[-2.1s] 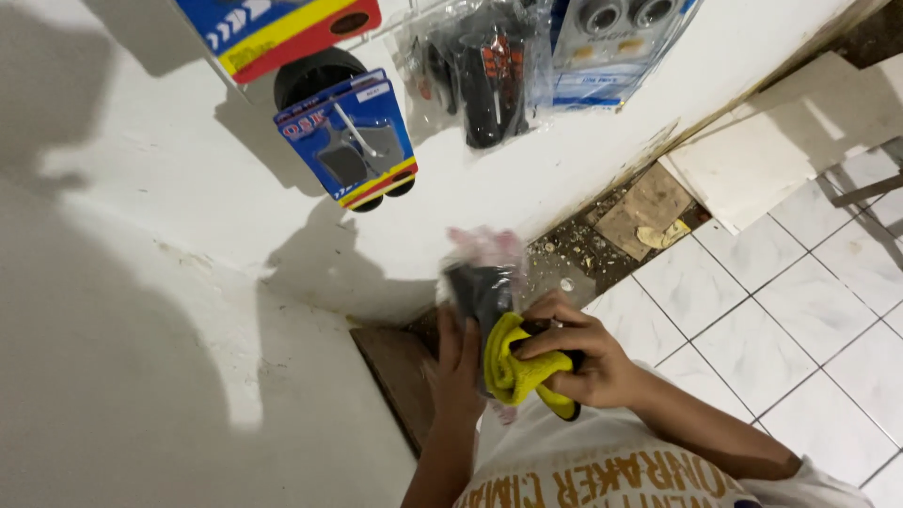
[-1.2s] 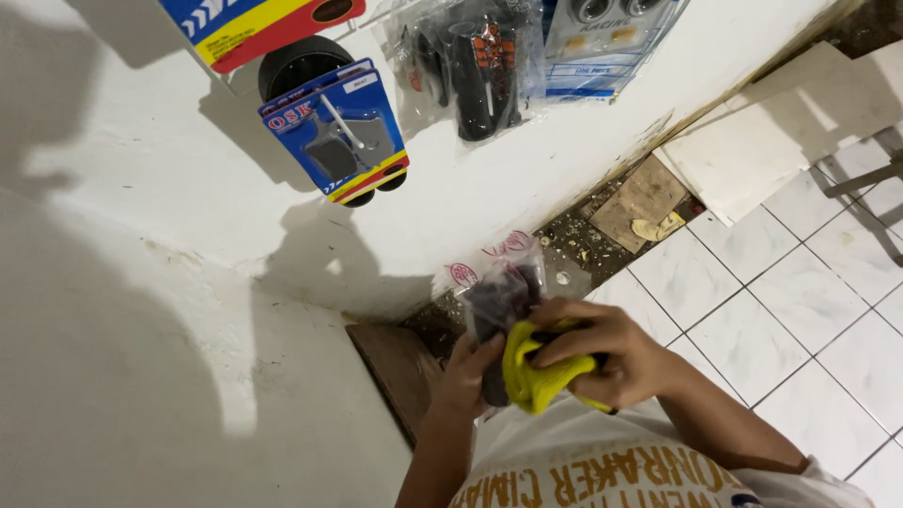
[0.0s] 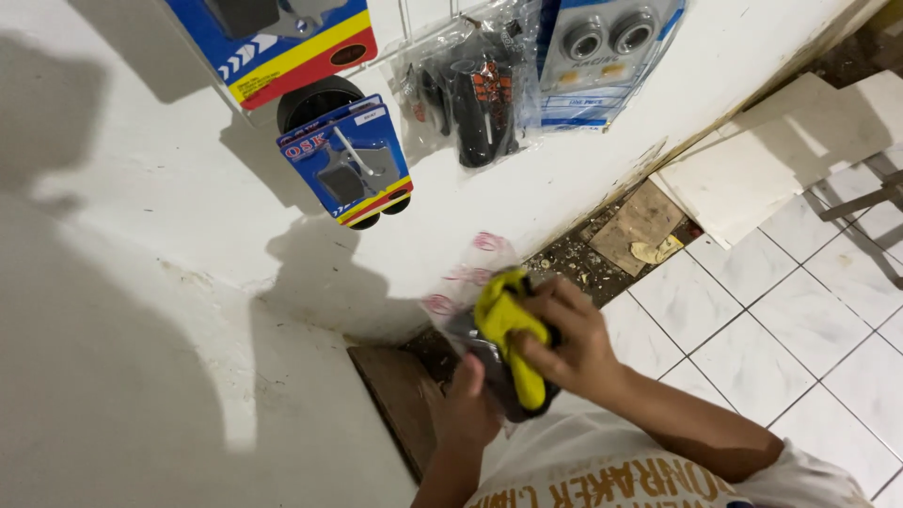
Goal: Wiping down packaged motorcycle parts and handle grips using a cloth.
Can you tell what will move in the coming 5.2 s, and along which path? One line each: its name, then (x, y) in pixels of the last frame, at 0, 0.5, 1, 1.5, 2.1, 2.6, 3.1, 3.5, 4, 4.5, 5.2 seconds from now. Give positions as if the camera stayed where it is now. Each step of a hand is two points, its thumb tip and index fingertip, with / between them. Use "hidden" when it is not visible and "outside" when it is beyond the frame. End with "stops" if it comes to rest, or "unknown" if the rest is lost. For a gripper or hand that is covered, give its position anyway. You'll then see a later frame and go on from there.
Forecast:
black handle grips in clear plastic bag: (485, 333) (503, 344) (490, 338) (452, 332) (471, 337) (494, 340) (494, 330) (471, 324) (492, 323) (495, 323) (475, 329)
yellow cloth with black trim: (514, 333) (525, 307) (521, 341) (511, 381) (512, 357) (512, 336) (509, 370) (509, 408) (511, 383) (511, 371) (527, 365)
left hand: (466, 354)/(499, 327) (477, 361)/(503, 339) (465, 370)/(487, 339) (421, 353)/(465, 319) (445, 355)/(480, 327) (473, 353)/(489, 332) (460, 352)/(486, 331) (443, 342)/(474, 313) (465, 346)/(498, 324) (463, 348)/(494, 323) (445, 350)/(485, 314)
right hand: (521, 333)/(527, 304) (532, 315)/(539, 280) (521, 344)/(524, 312) (516, 385)/(508, 349) (521, 353)/(519, 322) (523, 362)/(511, 337) (525, 395)/(506, 375) (531, 418)/(507, 401) (534, 396)/(513, 375) (532, 382)/(512, 360) (545, 377)/(524, 346)

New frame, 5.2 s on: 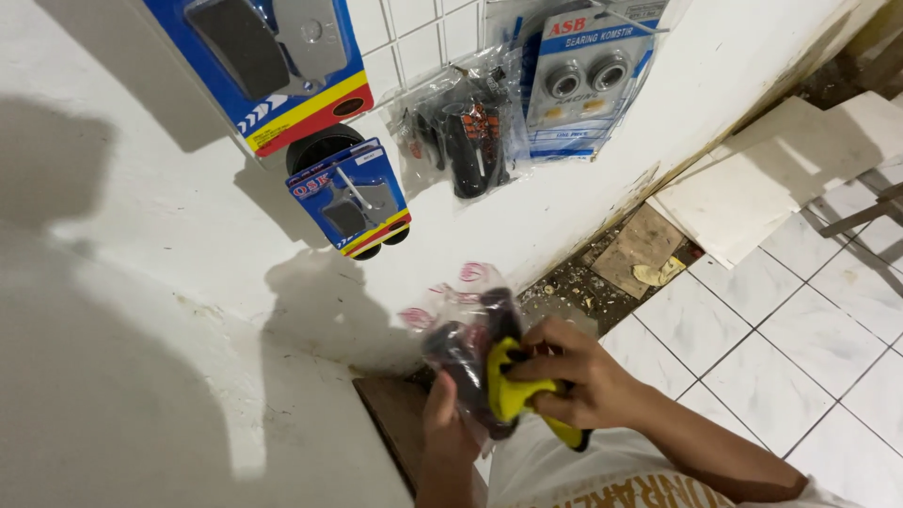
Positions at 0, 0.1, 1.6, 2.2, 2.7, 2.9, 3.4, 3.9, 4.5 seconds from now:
black handle grips in clear plastic bag: (471, 353) (464, 352) (489, 368) (492, 366) (502, 373) (482, 364) (504, 370) (448, 351) (465, 372)
yellow cloth with black trim: (522, 385) (525, 390) (537, 334) (533, 338) (537, 338) (518, 360) (535, 349) (530, 395) (561, 341)
left hand: (443, 374)/(481, 338) (430, 371)/(468, 336) (443, 384)/(470, 353) (457, 383)/(480, 356) (469, 390)/(483, 369) (451, 379)/(481, 353) (479, 386)/(493, 367) (404, 367)/(437, 333) (458, 371)/(463, 350)
right hand: (540, 397)/(519, 366) (546, 407)/(520, 382) (549, 343)/(536, 313) (548, 346)/(535, 315) (544, 351)/(531, 318) (538, 367)/(523, 334) (539, 352)/(539, 319) (541, 400)/(518, 378) (582, 355)/(560, 326)

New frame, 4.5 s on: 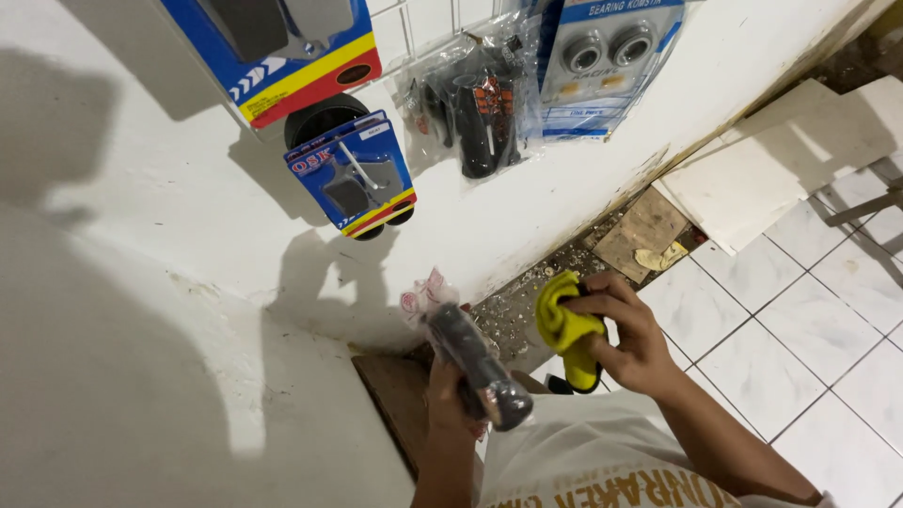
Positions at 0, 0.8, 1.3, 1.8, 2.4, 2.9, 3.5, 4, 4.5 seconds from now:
black handle grips in clear plastic bag: (468, 356) (461, 353) (497, 378) (493, 376) (469, 367) (483, 372) (495, 371) (489, 376) (487, 381)
yellow cloth with black trim: (570, 327) (510, 433) (536, 360) (558, 364) (555, 375) (544, 367) (559, 348) (527, 379) (519, 377)
left hand: (462, 355)/(467, 333) (467, 357)/(471, 333) (505, 395)/(493, 348) (499, 395)/(490, 359) (470, 383)/(457, 346) (488, 384)/(479, 352) (493, 370)/(483, 348) (504, 374)/(493, 348) (503, 384)/(494, 350)
right hand: (590, 342)/(570, 313) (532, 445)/(510, 424) (556, 365)/(537, 340) (584, 363)/(548, 341) (553, 387)/(527, 369) (559, 381)/(537, 353) (581, 357)/(555, 335) (544, 396)/(525, 374) (532, 400)/(516, 376)

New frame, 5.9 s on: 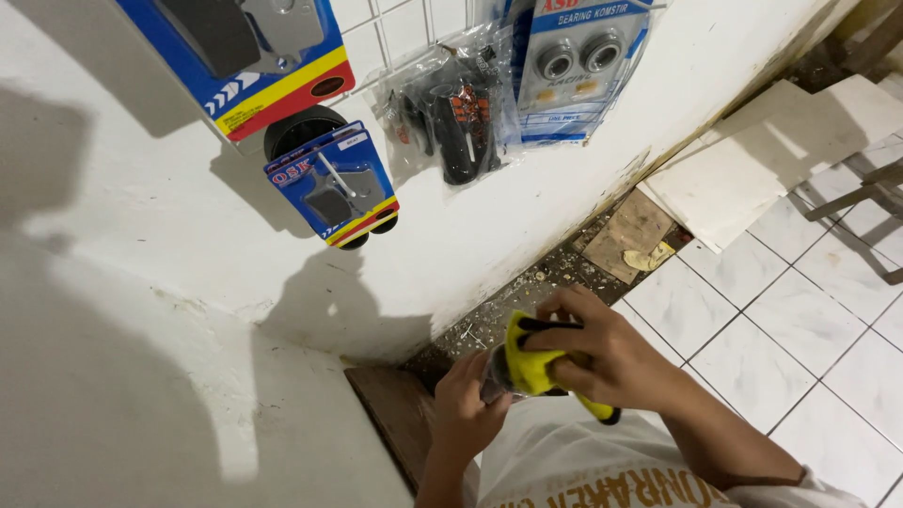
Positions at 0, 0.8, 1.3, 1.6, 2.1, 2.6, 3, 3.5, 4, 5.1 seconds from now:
black handle grips in clear plastic bag: (495, 374) (492, 374) (484, 350) (451, 343) (457, 347) (479, 361) (488, 363) (453, 339) (484, 334) (477, 333)
yellow cloth with black trim: (540, 361) (531, 353) (527, 324) (521, 396) (518, 384) (513, 340) (527, 338) (534, 399) (499, 360) (505, 367)
left hand: (508, 388)/(502, 353) (512, 383)/(500, 355) (450, 350)/(468, 327) (417, 350)/(450, 327) (453, 352)/(449, 327) (454, 362)/(468, 333) (468, 376)/(474, 343) (428, 354)/(448, 333) (472, 358)/(497, 336) (458, 360)/(495, 337)
right hand: (558, 373)/(529, 346) (552, 366)/(524, 347) (553, 338)/(531, 312) (545, 408)/(515, 389) (538, 393)/(514, 373) (539, 360)/(518, 330) (547, 370)/(520, 343) (555, 409)/(524, 398) (507, 374)/(495, 339) (514, 375)/(504, 342)

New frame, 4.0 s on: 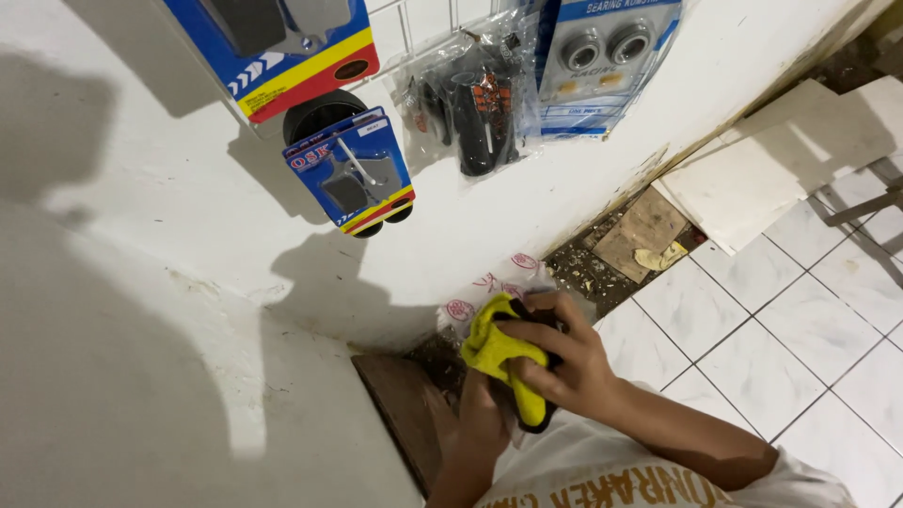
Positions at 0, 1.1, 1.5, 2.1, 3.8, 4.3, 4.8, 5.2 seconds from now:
black handle grips in clear plastic bag: (491, 327) (484, 326) (457, 327) (508, 332) hidden hidden (438, 333) (432, 325)
yellow cloth with black trim: (506, 354) (512, 362) (504, 371) (555, 365) hidden hidden (514, 334) (515, 285)
left hand: (478, 351)/(504, 331) (464, 352)/(502, 331) (425, 356)/(463, 327) (501, 339)/(494, 322) unknown
right hand: (514, 368)/(504, 333) (520, 370)/(512, 336) (503, 390)/(496, 344) (553, 349)/(529, 344) unknown

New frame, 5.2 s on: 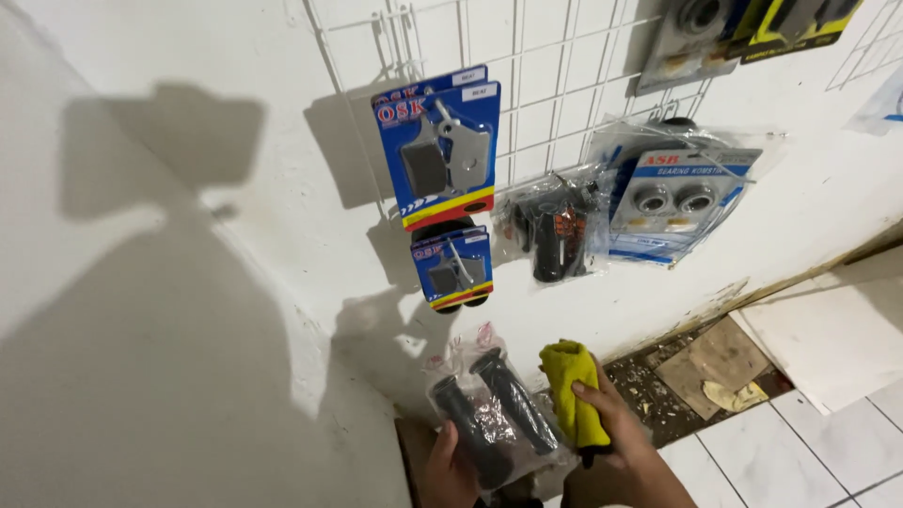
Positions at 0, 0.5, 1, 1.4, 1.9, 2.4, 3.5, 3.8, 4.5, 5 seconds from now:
black handle grips in clear plastic bag: (492, 416) (499, 399) (495, 398) (493, 404) (513, 416) (537, 434) (533, 432) (532, 437) (537, 453) (542, 459)
yellow cloth with black trim: (574, 395) (587, 395) (532, 419) (540, 443) (549, 434) (575, 420) (637, 419) (642, 421) stops
left hand: (447, 418)/(474, 398) (463, 415)/(486, 390) (479, 426)/(492, 410) (468, 430)/(486, 410) (500, 452)/(507, 430) (522, 458)/(528, 430) (487, 420)/(519, 405) (474, 414)/(542, 392) (492, 426)/(556, 417) (509, 436)/(555, 428)
right hand: (576, 385)/(582, 362) (597, 413)/(603, 354) (542, 426)/(540, 380) (551, 452)/(541, 398) (569, 438)/(567, 390) (585, 433)/(591, 388) (645, 424)/(643, 366) (646, 423)/(646, 367) (643, 427)/(642, 370) (647, 431)/(645, 372)

